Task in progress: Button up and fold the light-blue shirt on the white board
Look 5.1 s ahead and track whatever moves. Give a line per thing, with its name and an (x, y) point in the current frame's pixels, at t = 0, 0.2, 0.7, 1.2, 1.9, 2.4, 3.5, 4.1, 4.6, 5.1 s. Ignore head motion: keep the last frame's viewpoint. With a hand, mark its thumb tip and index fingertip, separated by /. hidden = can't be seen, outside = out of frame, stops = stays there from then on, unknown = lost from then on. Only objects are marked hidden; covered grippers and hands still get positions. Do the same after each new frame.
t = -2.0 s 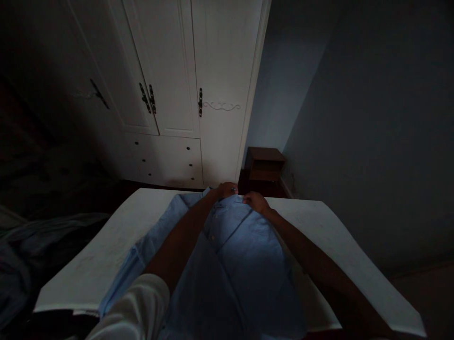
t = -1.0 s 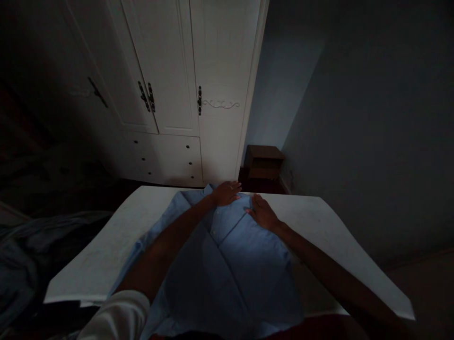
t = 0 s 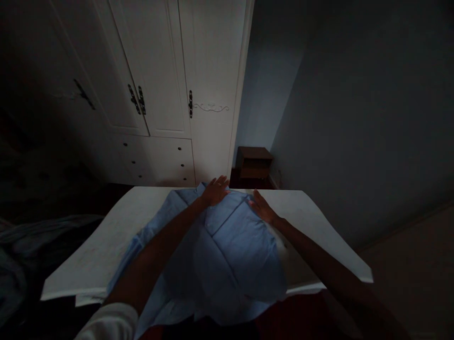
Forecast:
light-blue button-up shirt: (211, 249) (212, 248) (210, 253) (211, 253) (212, 252) (211, 249) (211, 249) (210, 251) (211, 261) (206, 267)
left hand: (228, 192)/(231, 182) (237, 204)/(239, 193) (244, 217)/(247, 206) (244, 216)/(246, 206) (257, 207)/(256, 200) (255, 207)/(255, 198) (256, 208)/(254, 197) (251, 203)/(249, 197) (201, 248)/(204, 231) (157, 265)/(159, 249)
right hand: (249, 202)/(251, 192) (260, 214)/(257, 214) (269, 239)/(265, 237) (276, 236)/(272, 239) (263, 225)/(267, 231) (264, 225)/(264, 229) (257, 254)/(254, 231) (260, 252)/(259, 230) (249, 277)/(244, 250) (243, 285)/(236, 260)

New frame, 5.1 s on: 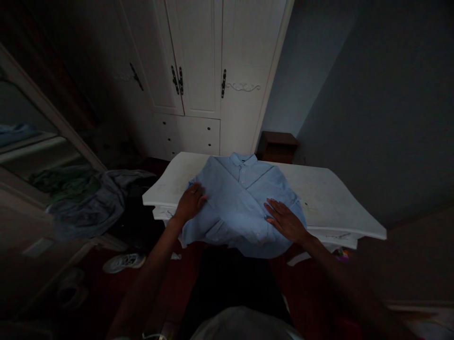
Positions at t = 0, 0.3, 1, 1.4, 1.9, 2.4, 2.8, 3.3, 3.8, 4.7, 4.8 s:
left hand: (207, 197)/(206, 189) (190, 195)/(191, 187) (196, 204)/(196, 195) (197, 205)/(198, 197) (189, 233)/(184, 223) (194, 232)/(182, 222) (191, 233)/(180, 224) (192, 234)/(183, 225) (198, 253)/(196, 237) (202, 252)/(211, 248) (205, 251)/(212, 248)
right hand: (268, 220)/(263, 205) (269, 220)/(263, 205) (269, 219)/(263, 205) (268, 218)/(265, 205) (287, 251)/(280, 243) (288, 247)/(297, 238) (283, 252)/(287, 246) (280, 259)/(283, 248) (273, 264)/(272, 248) (272, 254)/(267, 249) (271, 254)/(266, 247)

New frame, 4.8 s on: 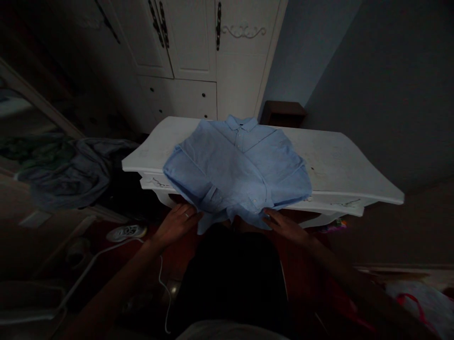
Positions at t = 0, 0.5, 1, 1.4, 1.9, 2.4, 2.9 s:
light-blue button-up shirt: (236, 173) (235, 173) (234, 180) (235, 184) (235, 186) (235, 197) (232, 179)
left hand: (194, 218)/(202, 215) (198, 212)/(204, 213) (200, 228)/(214, 216) (192, 215)/(213, 216) (203, 213)/(207, 215) (186, 225)/(200, 216) (183, 180)/(198, 178)
right hand: (267, 222)/(262, 215) (271, 220)/(263, 219) (281, 216)/(268, 215) (279, 216)/(259, 208) (276, 211)/(263, 210) (288, 227)/(271, 221) (289, 173)/(277, 170)

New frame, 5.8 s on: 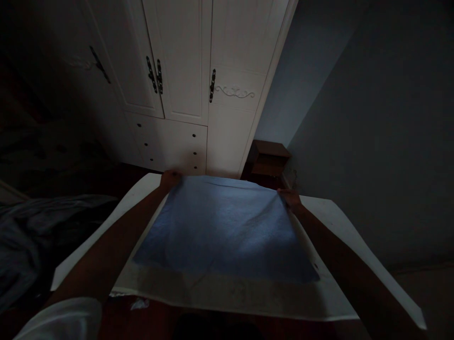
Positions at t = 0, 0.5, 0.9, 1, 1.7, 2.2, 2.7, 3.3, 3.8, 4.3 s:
left hand: (185, 175)/(182, 178) (212, 178)/(209, 178) (210, 173)/(209, 174) (210, 173)/(208, 172) (166, 206)/(169, 198) (145, 264)/(142, 256) (135, 259)/(135, 257) (225, 235)/(223, 217) (220, 229)/(217, 212) (197, 221)/(193, 209)
right hand: (277, 190)/(279, 194) (254, 184)/(255, 182) (253, 181)/(252, 184) unknown

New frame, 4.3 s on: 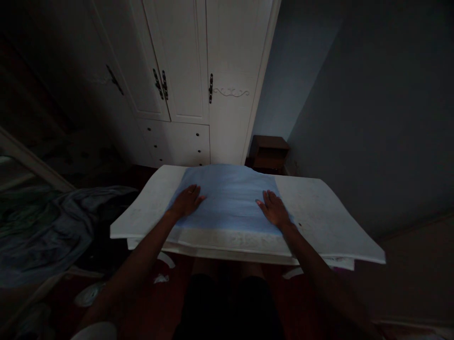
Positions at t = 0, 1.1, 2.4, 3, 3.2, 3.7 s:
left hand: (203, 196)/(200, 189) (226, 180)/(223, 174) (227, 175)/(222, 166) (227, 176)/(226, 167) (227, 176)/(224, 167) (227, 174)/(221, 165)
right hand: (258, 202)/(264, 193) (237, 177)/(243, 172) (248, 175)/(253, 173) (239, 170)/(240, 167) (241, 169)/(242, 168) (244, 176)/(248, 169)

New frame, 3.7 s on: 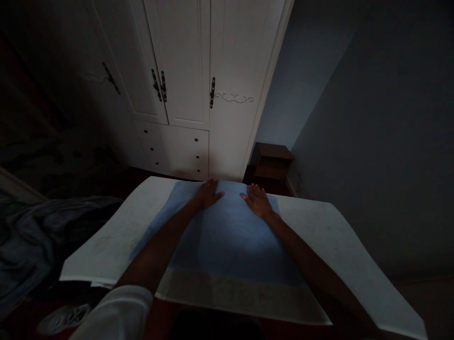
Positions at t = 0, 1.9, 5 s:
left hand: (223, 193)/(217, 181) (116, 268)/(119, 259) (179, 260)/(188, 240)

